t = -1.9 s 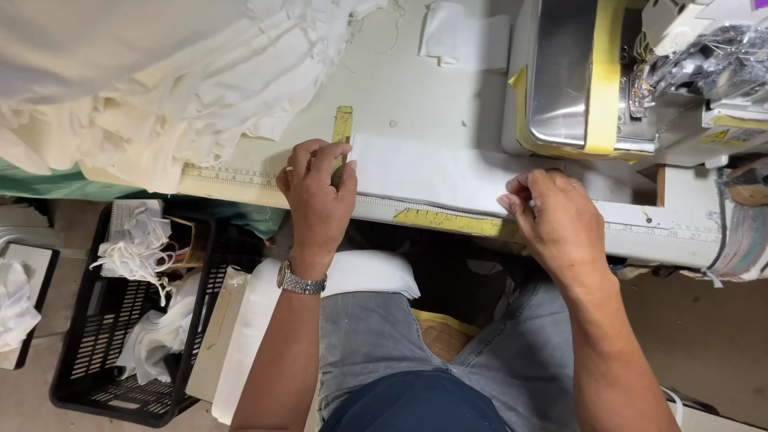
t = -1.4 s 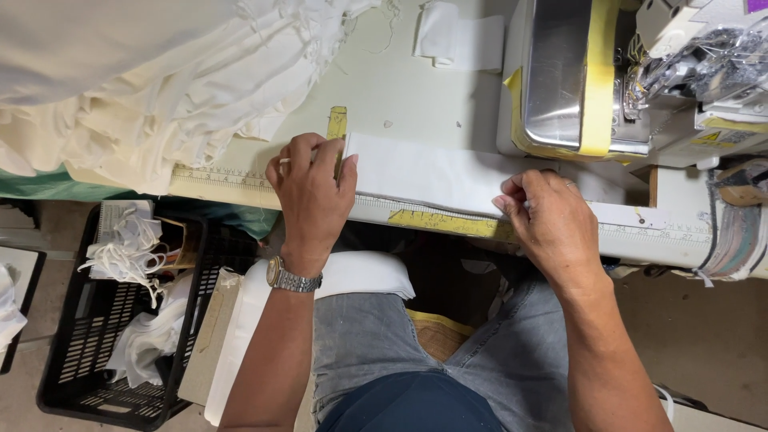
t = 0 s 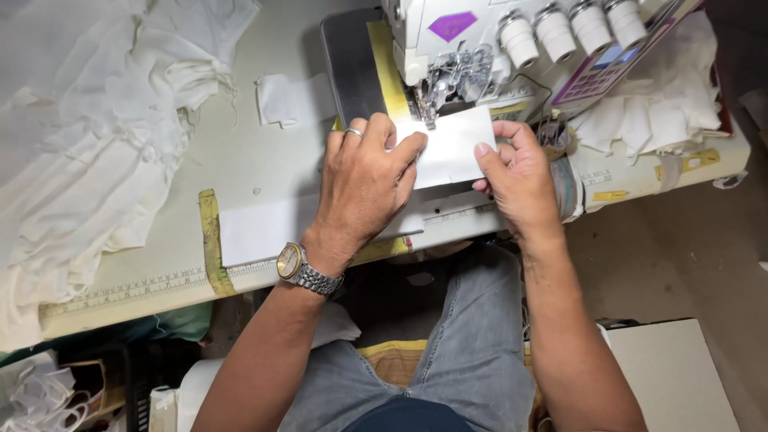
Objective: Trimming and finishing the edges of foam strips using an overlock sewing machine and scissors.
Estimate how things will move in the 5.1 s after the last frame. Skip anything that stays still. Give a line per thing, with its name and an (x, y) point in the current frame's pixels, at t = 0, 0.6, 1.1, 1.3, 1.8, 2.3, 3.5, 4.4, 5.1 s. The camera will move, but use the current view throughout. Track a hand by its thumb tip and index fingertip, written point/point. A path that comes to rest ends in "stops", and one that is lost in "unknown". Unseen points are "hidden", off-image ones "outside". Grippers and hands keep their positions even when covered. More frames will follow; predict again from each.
white foam strip: (438, 150) (408, 126) (303, 40) (298, 98) (298, 98) (298, 98) (298, 98) hidden hidden
white foam strip: (276, 228) (276, 228) (276, 228) (276, 228) (302, 220) (365, 149) (437, 124) (294, 99) (294, 99)
white foam strip: hidden hidden hidden hidden hidden (328, 220) (328, 220) (328, 220) (308, 223)
left hand: (411, 156)/(413, 148) (396, 105)/(398, 102) (279, 23)/(261, 9) (194, 178)/(190, 161) (230, 238)/(231, 234) (233, 127)/(230, 102) (407, 114)/(410, 105) (212, 180)/(198, 172) (241, 235)/(249, 232)
right hand: (480, 143)/(486, 128) (462, 134)/(489, 126) (463, 207)/(466, 199) (469, 194)/(478, 174) (382, 217)/(389, 212) (469, 173)/(479, 156) (473, 122)/(491, 120) (420, 203)/(418, 198) (382, 220)/(380, 195)

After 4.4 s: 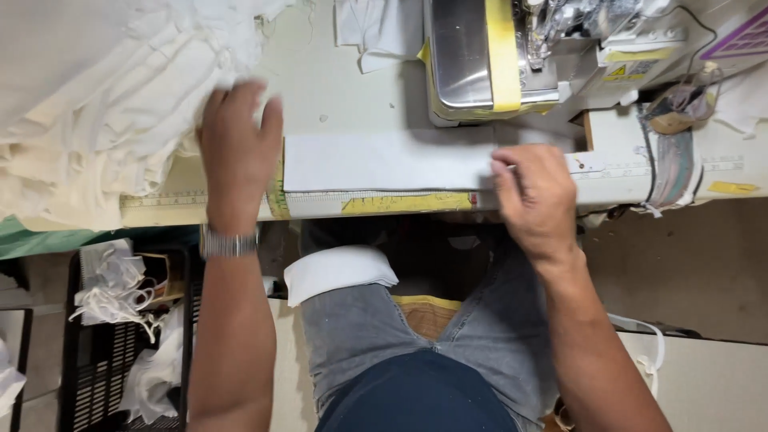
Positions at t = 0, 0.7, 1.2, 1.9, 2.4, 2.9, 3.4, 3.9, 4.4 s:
white foam strip: (390, 162) (377, 162) (457, 90) (537, 93) (493, 73) (394, 25) (376, 20) stops
white foam strip: hidden hidden (430, 167) (430, 167) (430, 167) (430, 167) (354, 166) (438, 196) (542, 108)
left hand: (279, 101)/(266, 91) (300, 164)/(308, 163) (345, 47)/(358, 20) (513, 83)/(518, 73) (497, 17)/(498, 22) outside (285, 173)/(281, 167) (444, 262)/(460, 250) (507, 118)/(530, 87)
right hand: (494, 161)/(492, 156) (445, 174)/(448, 146) (546, 129)/(551, 117) (584, 88)/(596, 76) (563, 100)/(594, 99) (516, 160)/(513, 158) (448, 173)/(457, 166) (460, 181)/(458, 151) (560, 108)/(567, 99)

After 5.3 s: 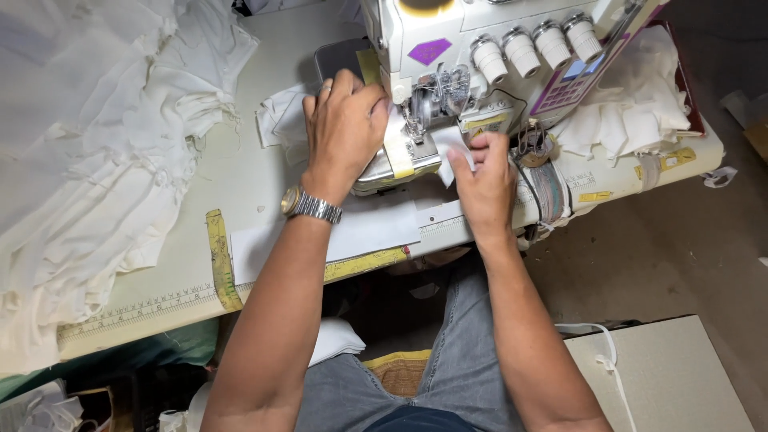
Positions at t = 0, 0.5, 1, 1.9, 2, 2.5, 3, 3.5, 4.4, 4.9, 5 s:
white foam strip: (394, 142) (347, 153) (304, 163) stops
white foam strip: (366, 230) (366, 230) (332, 249) (366, 256) (365, 251) (386, 169) (430, 160) (401, 145) hidden hidden hidden
stack of white foam strips: (336, 340) (336, 340) (336, 340) (336, 340) (336, 340) (336, 340) (336, 340) (336, 340) (336, 340) (308, 356) (303, 359)
right hand: (454, 152)/(474, 145) (416, 213)/(413, 208) (381, 236)/(375, 214) (404, 276)/(402, 269) (421, 271)/(413, 261) (448, 173)/(449, 154) (468, 154)/(474, 139) (458, 142)/(476, 138) unknown

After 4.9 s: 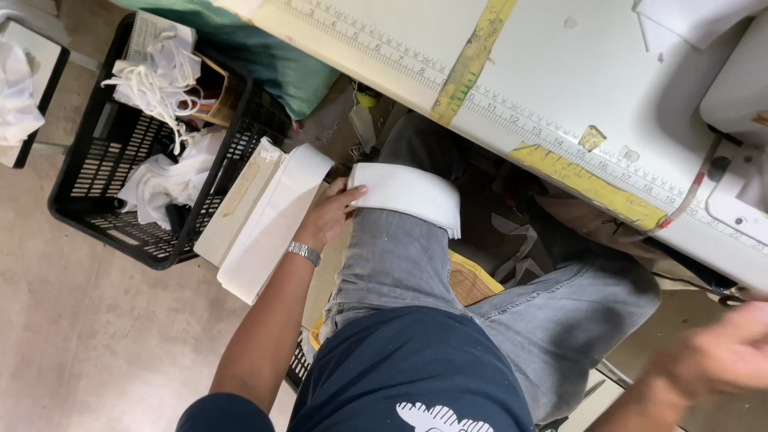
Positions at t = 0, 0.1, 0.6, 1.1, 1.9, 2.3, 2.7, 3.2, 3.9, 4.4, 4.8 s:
stack of white foam strips: (406, 194) (404, 194) (477, 227) (519, 247) (506, 240) (513, 236) (526, 242) (519, 240) (525, 243) (524, 241) (527, 248)
left hand: (371, 188)/(364, 181) (368, 189)/(354, 177) (464, 252)/(464, 189) (515, 243)/(526, 189) (515, 250)/(532, 187) (520, 237)/(536, 186) (516, 240)/(559, 204) (519, 238)/(548, 199) (515, 242)/(558, 208) (522, 238)/(533, 220) (532, 244)/(540, 241)
right hand: (752, 297)/(758, 290) (624, 273)/(621, 270) (478, 243)/(480, 223) (512, 268)/(546, 227) (507, 252)/(528, 226) (513, 251)/(523, 243) (519, 248)/(533, 249) (509, 253)/(529, 250) (520, 251)/(532, 246) (525, 249)/(537, 247) (527, 253)/(539, 249)

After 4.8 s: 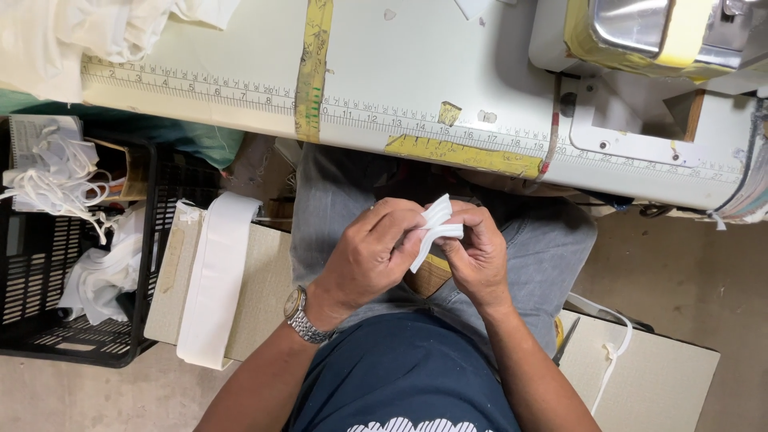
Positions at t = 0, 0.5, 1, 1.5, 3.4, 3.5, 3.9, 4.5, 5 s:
stack of white foam strips: (436, 229) (389, 211) (338, 206) hidden (399, 208) stops
thin stack of white foam strips: hidden (455, 230) (431, 217) (388, 170) (428, 74) (428, 74) (428, 74) (433, 86) (440, 85)
black-handled scissors: (564, 341) (564, 341) (564, 341) (564, 341) (564, 341) (564, 341) (567, 357) (535, 272) (525, 214)
left hand: (425, 228)/(429, 222) (344, 202)/(333, 176) (440, 235)/(443, 192) (349, 115)/(344, 111) unknown
right hand: (435, 235)/(445, 227) (470, 235)/(476, 229) (441, 224)/(456, 221) (474, 246)/(477, 237) (659, 307)/(660, 301) (602, 355)/(598, 352) (542, 377)/(554, 373) (525, 334)/(498, 283) (508, 263)/(489, 222)

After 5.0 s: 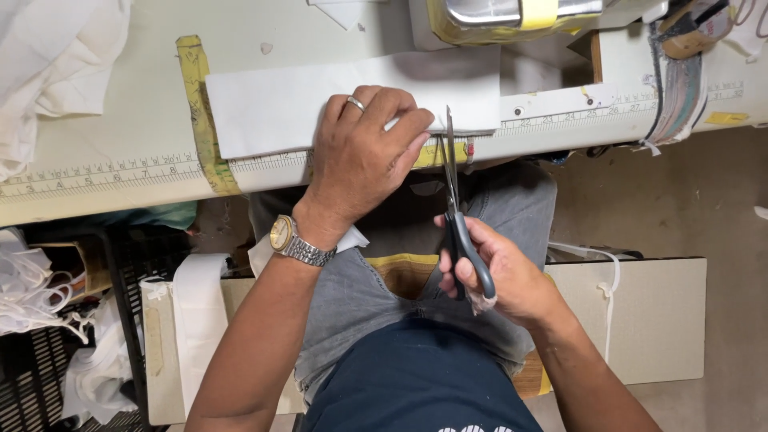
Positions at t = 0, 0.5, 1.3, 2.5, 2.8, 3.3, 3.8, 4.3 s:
thin stack of white foam strips: (354, 102) (357, 106) (380, 106) stops
white foam strip: hidden hidden (370, 103) (503, 10) (560, 23) outside outside outside
white foam strip: hidden hidden hidden (318, 95) (318, 95) (318, 95) (318, 95) (353, 104)
black-handled scissors: (456, 216) (444, 177) hidden hidden hidden hidden hidden hidden
left hand: (420, 121)/(419, 126) (422, 132)/(425, 134) (209, 119)/(186, 106) outside (556, 18)/outside outside outside (224, 84)/(195, 63)
right hand: (456, 265)/(436, 224) (425, 224)/(420, 191) (544, 260)/(557, 233) (594, 33)/(606, 24) (617, 18)/(616, 8) outside (593, 79)/(625, 49) (440, 108)/(444, 91)

